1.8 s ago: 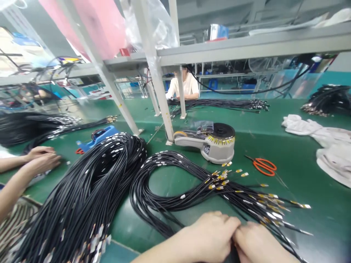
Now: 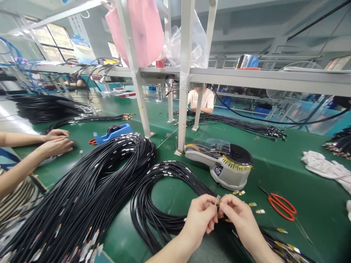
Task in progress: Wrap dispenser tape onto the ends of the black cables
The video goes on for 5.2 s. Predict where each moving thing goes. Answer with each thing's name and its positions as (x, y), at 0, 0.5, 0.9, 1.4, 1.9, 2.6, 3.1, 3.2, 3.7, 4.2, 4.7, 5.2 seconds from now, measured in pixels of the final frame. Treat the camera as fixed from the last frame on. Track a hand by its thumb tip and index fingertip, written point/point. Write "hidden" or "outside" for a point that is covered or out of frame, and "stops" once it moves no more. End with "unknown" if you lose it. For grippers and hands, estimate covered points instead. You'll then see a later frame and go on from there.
piece of yellow tape: (219, 203) (221, 199) (221, 197) (221, 196) (218, 204) (219, 205) (218, 205) (218, 205) (219, 205) (219, 206) (216, 202) (217, 203)
left hand: (217, 205)/(219, 205) (217, 205)/(216, 204) (219, 209)/(217, 209) (220, 209)/(217, 209) (219, 206)/(217, 209) (218, 208)/(218, 211) (218, 209)/(218, 211) (218, 209)/(218, 212) (216, 199)/(213, 210) (216, 200)/(212, 206) (219, 205)/(213, 208) (219, 204)/(218, 214)
right hand: (221, 202)/(224, 208) (222, 201)/(223, 203) (220, 204)/(221, 200) (222, 211)/(223, 199) (218, 205)/(221, 214) (219, 204)/(223, 214) (219, 205)/(222, 215) (219, 205)/(222, 215) (216, 204)/(218, 213) (222, 202)/(217, 203) (220, 200)/(222, 209) (220, 200)/(221, 209)

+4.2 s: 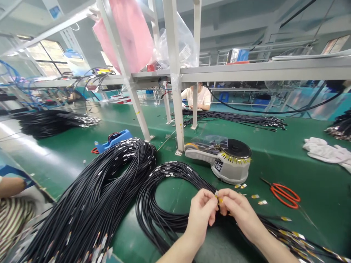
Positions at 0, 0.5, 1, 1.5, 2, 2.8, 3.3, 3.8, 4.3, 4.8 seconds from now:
black cable with metal connector: (216, 200) (215, 200) (216, 202) (222, 214) (222, 206) (217, 234) (213, 256) stops
black cable with metal connector: hidden hidden hidden hidden hidden hidden outside (223, 208) (213, 195) (214, 198)
piece of yellow tape: (220, 200) (217, 197) (218, 197) (226, 209) (223, 201) (239, 239) outside outside hidden hidden
piece of yellow tape: hidden hidden hidden hidden hidden (263, 159) (262, 197) (246, 190) (219, 194) (216, 198)
left hand: (216, 195)/(214, 201) (219, 200)/(214, 203) (219, 199)/(220, 208) (228, 210)/(229, 225) (223, 208)/(222, 213) (225, 224)/(230, 210) outside (226, 211)/(222, 213) (216, 196)/(215, 196) (217, 199)/(216, 201)
right hand: (222, 196)/(218, 198) (221, 195)/(223, 203) (221, 195)/(222, 204) (226, 207)/(224, 205) (229, 194)/(228, 197) (262, 159)/(265, 164) (266, 204)/(266, 199) (247, 196)/(247, 199) (219, 194)/(222, 200) (217, 196)/(221, 206)

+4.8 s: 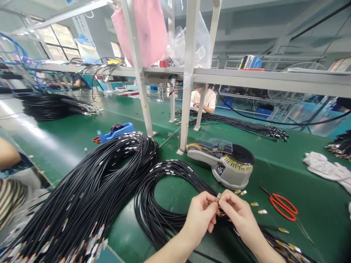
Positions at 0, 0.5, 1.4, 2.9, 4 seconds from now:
black cable with metal connector: (217, 201) (218, 203) (209, 199) (218, 204) (223, 213)
piece of yellow tape: (218, 201) (219, 202) (212, 200) (219, 201) (224, 211)
left hand: (220, 202)/(218, 204) (218, 203)/(219, 206) (210, 193)/(208, 207) (218, 201)/(217, 209) (227, 218)/(223, 216)
right hand: (220, 199)/(223, 210) (220, 200)/(223, 211) (221, 198)/(218, 200) (220, 199)/(221, 205) (225, 203)/(228, 210)

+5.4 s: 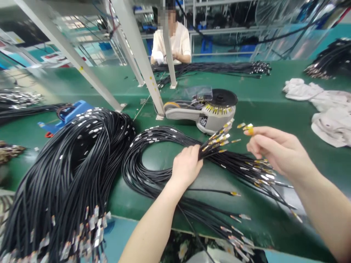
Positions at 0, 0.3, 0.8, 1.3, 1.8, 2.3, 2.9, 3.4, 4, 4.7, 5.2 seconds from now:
black cable with metal connector: (206, 191) (206, 191) (209, 181) hidden hidden hidden hidden hidden hidden hidden hidden
black cable with metal connector: hidden hidden hidden hidden (235, 178) (219, 157) (214, 154) stops
piece of yellow tape: (234, 194) (234, 194) (235, 179) hidden hidden hidden hidden hidden hidden hidden hidden
piece of yellow tape: (251, 131) (243, 156) (249, 158) (243, 164) (249, 158) (224, 143) (215, 136) (216, 136) (213, 144) (213, 144) (214, 141)
left hand: (200, 159)/(200, 149) (208, 164)/(201, 147) (202, 180)/(201, 183) (205, 166)/(205, 163) (239, 185)/(236, 184) (223, 161)/(216, 162) (220, 158)/(211, 159) (221, 157)/(212, 159) (221, 158)/(212, 161) (219, 158)/(211, 160) (216, 158)/(215, 166)
right hand: (254, 137)/(248, 135) (244, 161)/(242, 158) (251, 166)/(248, 161) (246, 181)/(241, 164) (250, 171)/(246, 160) (222, 155)/(221, 145) (216, 152)/(212, 138) (222, 151)/(213, 137) (223, 151)/(211, 145) (221, 153)/(210, 147) (219, 152)/(210, 142)

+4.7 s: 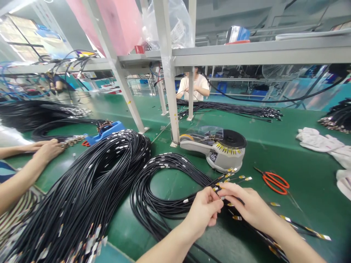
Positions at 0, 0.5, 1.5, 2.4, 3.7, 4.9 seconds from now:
black cable with metal connector: (220, 198) (221, 198) (221, 199) (217, 190) (218, 193) (214, 194)
piece of yellow tape: (220, 184) (221, 181) (222, 182) (228, 176) (220, 190) (216, 195)
left hand: (226, 200)/(217, 201) (223, 199)/(221, 209) (220, 206)/(218, 207) (219, 191)/(215, 192) (221, 193)/(217, 196) (212, 188)/(208, 197)
right hand: (228, 196)/(217, 187) (226, 194)/(218, 181) (225, 195)/(220, 183) (227, 186)/(225, 178) (220, 191)/(222, 202) (219, 195)/(216, 191)

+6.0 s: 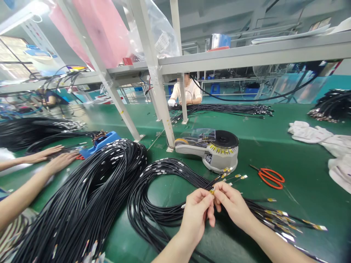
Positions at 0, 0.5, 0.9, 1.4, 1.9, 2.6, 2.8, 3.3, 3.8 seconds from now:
black cable with metal connector: (211, 195) (213, 196) (215, 202) (212, 209) (214, 203) (221, 204) hidden hidden hidden
piece of yellow tape: (212, 192) (213, 193) (216, 200) (216, 197) (215, 200) (227, 204) hidden hidden hidden
piece of yellow tape: hidden hidden hidden hidden hidden hidden (230, 153) (248, 169) (258, 204)
left hand: (213, 194)/(213, 201) (213, 194)/(212, 204) (217, 199)/(219, 214) (218, 202)/(215, 207) (221, 204)/(216, 208) (219, 209)/(226, 209) (225, 217)/(234, 212) (235, 236)/(234, 231) (231, 229)/(234, 231)
right hand: (214, 189)/(216, 197) (215, 190)/(216, 197) (216, 195)/(218, 201) (219, 189)/(214, 192) (214, 198)/(218, 201) (237, 159)/(233, 160) (232, 150)/(231, 154) (250, 171)/(250, 176) (260, 205)/(259, 212)

